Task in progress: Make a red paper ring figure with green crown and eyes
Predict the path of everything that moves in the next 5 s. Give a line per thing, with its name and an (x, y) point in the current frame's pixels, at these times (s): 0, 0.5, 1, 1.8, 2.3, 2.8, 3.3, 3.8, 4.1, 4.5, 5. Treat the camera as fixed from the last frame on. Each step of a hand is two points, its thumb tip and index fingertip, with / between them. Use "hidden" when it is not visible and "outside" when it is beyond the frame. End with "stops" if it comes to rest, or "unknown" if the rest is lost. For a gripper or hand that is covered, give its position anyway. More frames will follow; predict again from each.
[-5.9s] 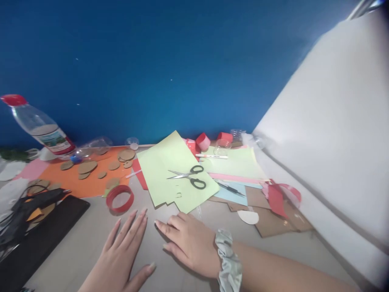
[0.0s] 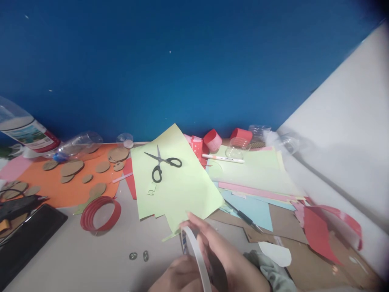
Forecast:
black-handled scissors: (161, 161) (161, 161) (161, 161) (161, 161) (161, 161) (161, 161) (161, 161) (161, 161) (161, 161) (160, 162) (169, 175)
thin white tape roll: (194, 258) (187, 249) (177, 246) (174, 247) (176, 245) (176, 248) (179, 244) (178, 242) (180, 249) (195, 262) (186, 250)
right hand: (197, 286)/(181, 223) (189, 258)/(182, 223) (197, 271)/(192, 252) (198, 266)/(193, 253) (199, 263)/(199, 261) (220, 232)/(217, 234) (253, 192)/(251, 195) (237, 197)/(232, 199) (217, 198)/(212, 197) (166, 166)/(167, 158) (180, 184)/(181, 187)

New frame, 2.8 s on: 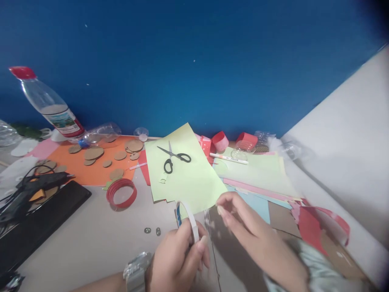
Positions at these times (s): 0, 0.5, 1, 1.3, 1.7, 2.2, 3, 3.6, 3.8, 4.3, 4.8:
black-handled scissors: (172, 155) (172, 155) (172, 155) (172, 155) (171, 155) (181, 167) (236, 202) (215, 206) (207, 212) (210, 215) (218, 235)
thin white tape roll: (187, 225) (190, 223) (189, 220) (191, 225) (203, 238) (196, 227) (189, 215) (181, 209) (180, 208) (184, 209) (191, 215)
left hand: (203, 235)/(205, 244) (204, 238)/(207, 244) (202, 236)/(207, 240) (208, 243)/(210, 253) (216, 274)/(218, 274) (210, 250)/(215, 254) (198, 225)/(205, 237) (187, 222)/(196, 216) (190, 219)/(196, 227) (187, 219)/(199, 228) (198, 224)/(200, 247)
right hand: (227, 213)/(224, 215) (256, 187)/(254, 190) (241, 191)/(236, 193) (224, 188)/(219, 187) (178, 159)/(179, 152) (192, 174)/(193, 177) (225, 204)/(219, 205) (227, 217)/(217, 198) (220, 222)/(212, 205) (223, 240)/(215, 208) (230, 253)/(219, 220)

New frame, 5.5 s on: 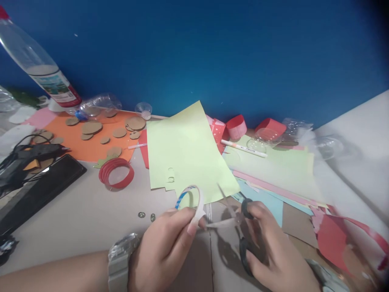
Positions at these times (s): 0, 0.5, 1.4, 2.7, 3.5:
black-handled scissors: (237, 221) (220, 230) (220, 231) hidden (226, 241)
left hand: (195, 220)/(198, 240) (198, 231)/(196, 247) (199, 229)/(198, 245) (200, 229)/(217, 231) (201, 230)/(213, 224)
right hand: (240, 240)/(238, 214) (234, 243)/(229, 216) (234, 243)/(224, 218) unknown

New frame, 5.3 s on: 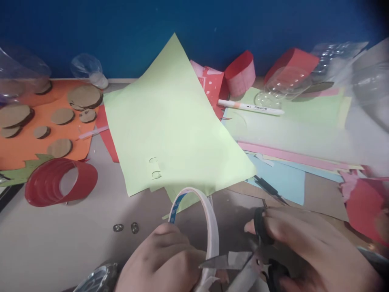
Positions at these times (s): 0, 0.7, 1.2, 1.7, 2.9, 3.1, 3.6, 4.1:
black-handled scissors: (255, 260) (231, 224) (218, 205) (215, 200) (277, 167) (276, 159) stops
small piece of white tape: (237, 260) (211, 233) (194, 216) (191, 212) (190, 222) (185, 198) (194, 185) (194, 187)
right hand: (273, 254)/(251, 235) (259, 233)/(251, 217) (247, 226)/(244, 210) (245, 221)/(242, 206) (294, 182)/(290, 164) (205, 203)/(202, 182) (194, 180)/(193, 182) (195, 183)/(194, 187)

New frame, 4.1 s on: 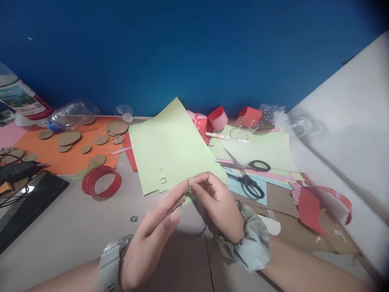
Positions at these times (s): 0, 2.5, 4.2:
small black and green paper eye: (134, 218) (138, 218) (164, 220)
left hand: (178, 208)/(187, 186) (122, 225)/(130, 229) (162, 222)/(151, 236)

